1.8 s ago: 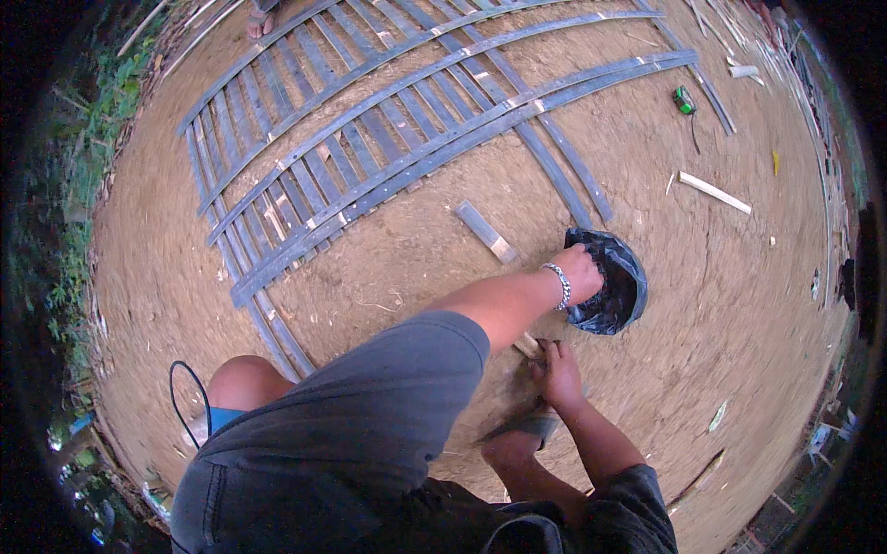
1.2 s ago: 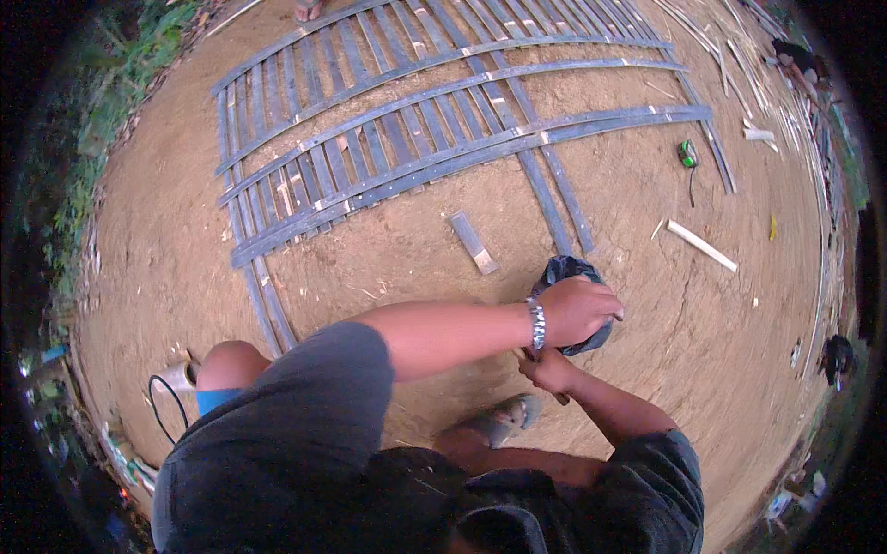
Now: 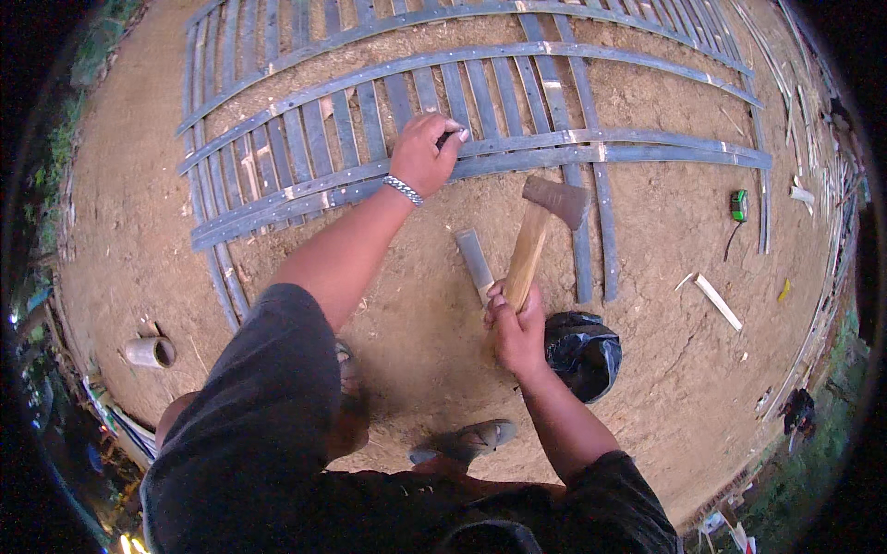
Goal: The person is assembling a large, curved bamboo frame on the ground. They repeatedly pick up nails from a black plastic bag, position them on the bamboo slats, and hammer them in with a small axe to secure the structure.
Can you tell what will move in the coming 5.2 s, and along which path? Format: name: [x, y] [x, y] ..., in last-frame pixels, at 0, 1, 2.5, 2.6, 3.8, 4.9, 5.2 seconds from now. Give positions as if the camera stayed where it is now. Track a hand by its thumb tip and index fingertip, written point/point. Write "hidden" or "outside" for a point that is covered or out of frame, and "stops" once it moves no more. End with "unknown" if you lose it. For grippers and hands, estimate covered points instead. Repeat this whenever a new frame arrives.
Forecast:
small axe with wooden handle: [535, 235] [511, 213] [501, 191] [501, 188] [521, 186] [570, 194] [580, 221]
small metal nail: [462, 136] [469, 148] [470, 151] [469, 150] [476, 152] stops
left hand: [462, 134]/[456, 134] [467, 153]/[459, 150] [469, 158]/[460, 152] [469, 158]/[459, 152] [442, 136]/[441, 111] stops
right hand: [497, 297]/[499, 288] [498, 266]/[503, 243] [502, 243]/[519, 204] [503, 241]/[520, 204] [504, 246]/[523, 206] [511, 235]/[524, 221] [508, 248]/[522, 227]

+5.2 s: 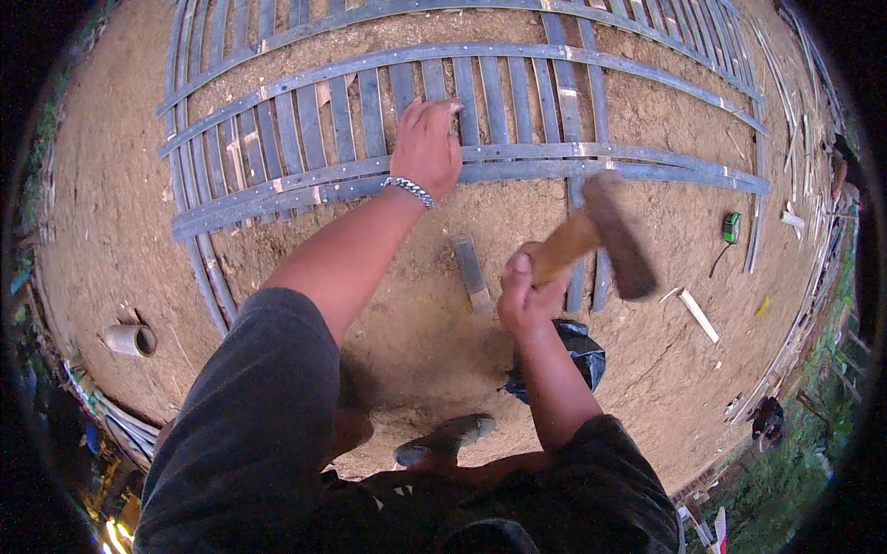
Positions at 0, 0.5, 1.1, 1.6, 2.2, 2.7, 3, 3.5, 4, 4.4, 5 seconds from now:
small axe with wooden handle: [579, 235] [525, 189] [497, 177] [658, 276] [642, 407] [636, 402] [635, 394] [646, 372] [427, 332] [431, 342] [431, 342]
short flat bamboo piece: [471, 273] [471, 273] [471, 273] [471, 273] [471, 273] [471, 273] [471, 273] [471, 273] [471, 273] [466, 267] [476, 218]
left hand: [446, 138]/[454, 108] [443, 136]/[451, 106] [439, 137]/[450, 98] [440, 131]/[447, 99] [540, 395]/[543, 391] [536, 360]/[532, 356] [539, 362]/[533, 356] [531, 392]/[534, 385] [392, 164]/[389, 143] [395, 185]/[406, 132] [396, 184]/[407, 129]
right hand: [504, 256]/[520, 235] [503, 247]/[522, 218] [498, 238]/[508, 215] [613, 320]/[617, 304] [610, 408]/[618, 400] [605, 404]/[611, 396] [602, 399]/[609, 391] [603, 389]/[610, 375] [460, 376]/[461, 344] [461, 293]/[476, 260] [467, 239]/[484, 212]

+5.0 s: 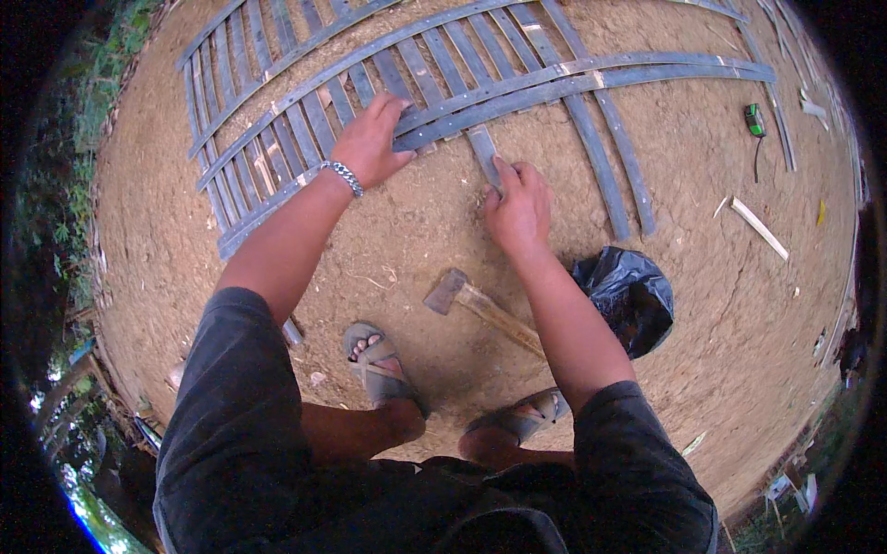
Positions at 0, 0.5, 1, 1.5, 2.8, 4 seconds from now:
small axe with wooden handle: [482, 307] [482, 307] [478, 306] [480, 309] [531, 129] [539, 207]
small metal nail: hidden hidden [451, 100] hidden hidden [473, 113]
left hand: [409, 155]/[403, 104] [410, 157]/[404, 105] [443, 113]/[452, 94] [416, 78]/[404, 58] [422, 89]/[407, 59] [472, 115]/[465, 108]
right hand: [492, 192]/[499, 160] [488, 190]/[497, 158] [511, 355]/[499, 327] [522, 354]/[521, 317] [537, 196]/[551, 162] [530, 273]/[544, 246]

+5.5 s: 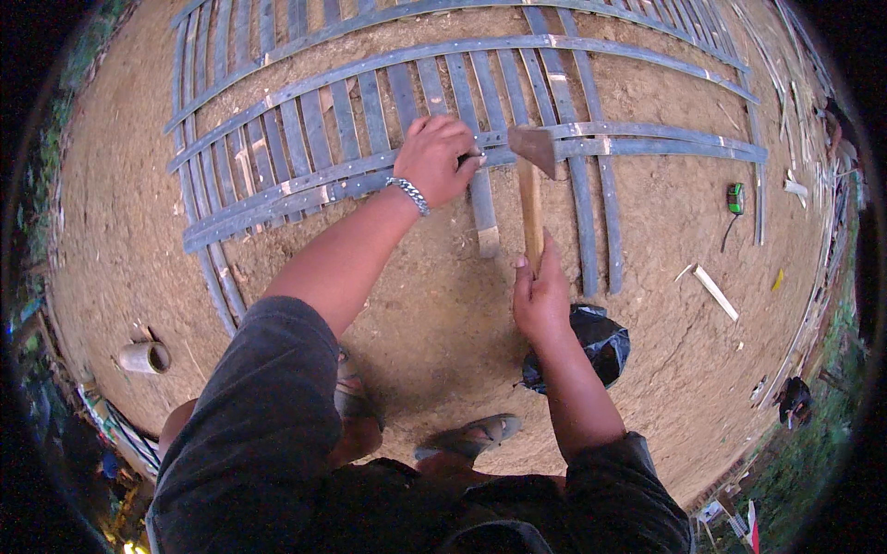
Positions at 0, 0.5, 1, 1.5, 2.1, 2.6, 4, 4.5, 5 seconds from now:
small axe with wooden handle: [531, 191] [517, 192] [531, 187] [541, 190] [505, 188] [527, 192] [542, 218] [514, 335] [514, 335]
large slatted bamboo frame: [441, 62] [441, 62] [441, 62] [441, 62] [441, 62] [441, 62] [441, 62] [441, 62] [473, 51]
left hand: [475, 161]/[468, 150] [474, 162]/[467, 156] [472, 162]/[469, 151] [431, 108]/[409, 82] [435, 107]/[419, 80] [435, 105]/[419, 78] [434, 107]/[418, 83] [438, 107]/[423, 87] [434, 173]/[439, 132]
right hand: [521, 261]/[542, 225] [519, 265]/[534, 226] [525, 263]/[544, 225] [524, 263]/[545, 229] [524, 259]/[539, 235] [532, 255]/[550, 222] [543, 278]/[554, 252] [481, 328]/[513, 294] [475, 225]/[497, 190]

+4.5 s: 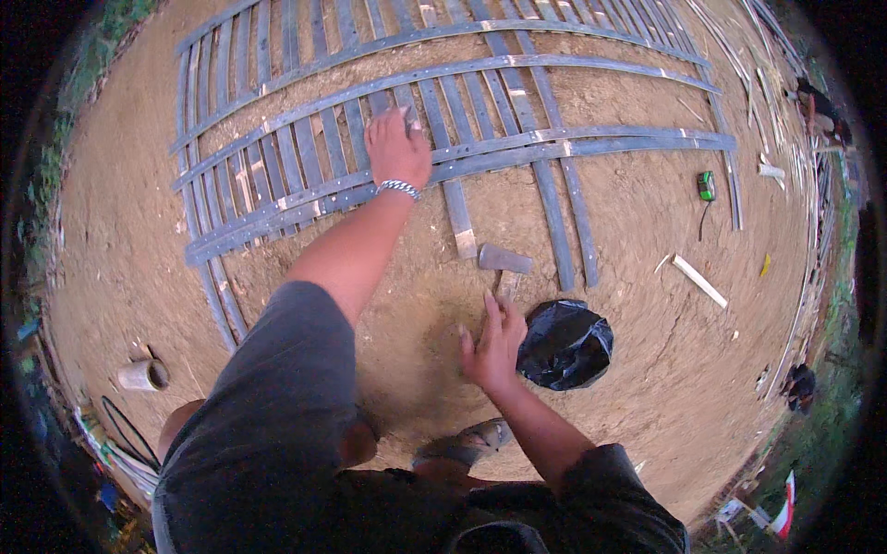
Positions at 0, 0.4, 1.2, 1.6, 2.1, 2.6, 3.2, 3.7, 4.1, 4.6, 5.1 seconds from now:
short flat bamboo piece: [459, 216] [462, 210] [487, 204] [485, 202] [482, 186] [482, 186] [479, 186] [481, 190] [484, 204] stops
large slatted bamboo frame: [430, 82] [447, 77] [450, 74] [448, 72] [451, 70] [452, 70] [449, 71] stops
left hand: [418, 128]/[405, 111] [418, 188]/[420, 151] [416, 186]/[422, 144] [416, 186]/[420, 145] [440, 181]/[465, 131] [440, 180]/[468, 136] [440, 180]/[464, 136] [444, 183]/[464, 136] [445, 148]/[443, 130] [438, 150]/[437, 133] [435, 143]/[435, 124]
right hand: [469, 331]/[496, 295] [457, 234]/[475, 200] [480, 223]/[496, 195] [476, 219]/[497, 190] [471, 191]/[491, 173] [471, 191]/[488, 173] [470, 192]/[487, 174] [471, 199]/[493, 176] [476, 221]/[501, 194] [473, 283]/[494, 252] [500, 383]/[507, 364]

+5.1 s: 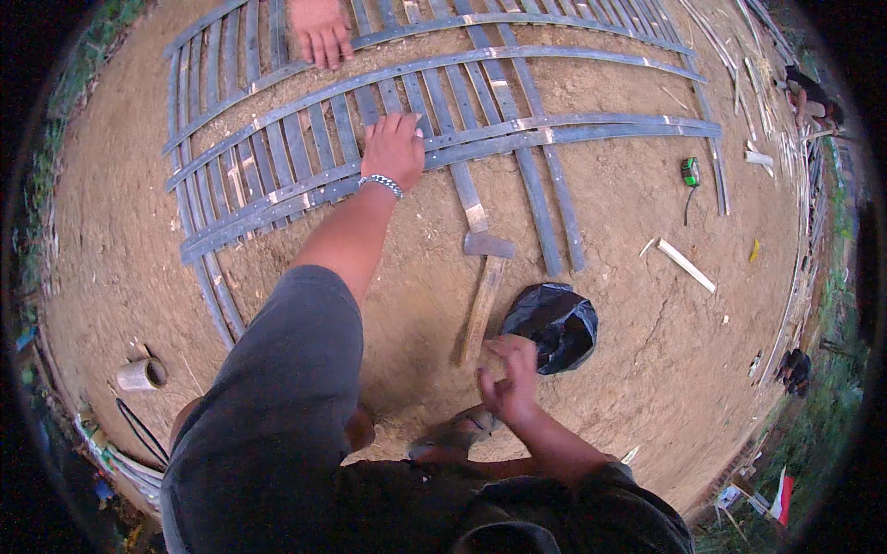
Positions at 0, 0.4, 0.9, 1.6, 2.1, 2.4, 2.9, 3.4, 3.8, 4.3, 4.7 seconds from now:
small axe with wooden handle: [485, 291] [485, 291] [485, 291] [485, 291] [485, 291] [485, 291] [485, 291] [485, 291] [487, 284] [494, 288] [508, 312]
bunch of small nails: hidden hidden hidden hidden [513, 274] [538, 282] [523, 283] [400, 137] [415, 137] [446, 139] [446, 139]
left hand: [417, 136]/[416, 117] [442, 219]/[434, 201] [480, 306]/[481, 288] [508, 304]/[507, 292] [506, 282]/[501, 275] [542, 272]/[540, 264] [532, 267]/[529, 259] [421, 133]/[417, 138] [425, 135]/[418, 130] [452, 140]/[448, 136] [451, 140]/[448, 138]
right hand: [487, 366]/[492, 346] [545, 328]/[550, 321] [547, 321]/[550, 318] [562, 338]/[564, 330] [543, 298]/[543, 283] [555, 289]/[566, 271] [539, 294]/[551, 270] [465, 407]/[465, 377] [459, 348]/[484, 320] [475, 356]/[505, 321] [494, 379]/[515, 344]

